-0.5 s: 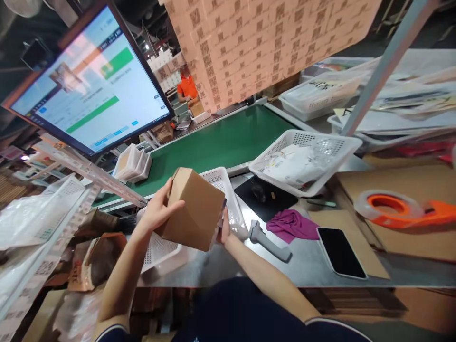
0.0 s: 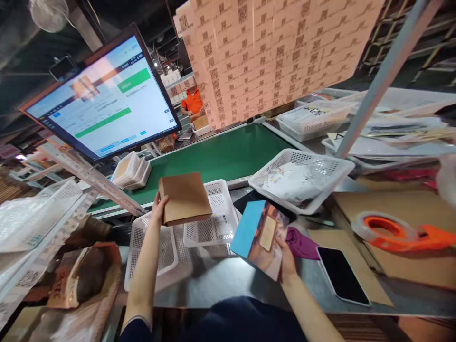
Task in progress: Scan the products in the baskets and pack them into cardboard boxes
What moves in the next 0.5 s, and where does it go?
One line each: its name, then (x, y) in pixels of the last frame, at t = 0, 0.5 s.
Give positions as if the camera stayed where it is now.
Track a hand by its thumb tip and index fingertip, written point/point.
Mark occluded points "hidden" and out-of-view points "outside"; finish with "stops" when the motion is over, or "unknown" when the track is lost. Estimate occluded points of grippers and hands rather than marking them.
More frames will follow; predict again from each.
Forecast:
small brown cardboard box: (185, 198) (207, 202)
printed product box with blue side: (260, 237) (232, 239)
left hand: (167, 194)/(159, 189) (213, 237)/(199, 210)
right hand: (270, 233)/(254, 233) (237, 254)/(235, 218)

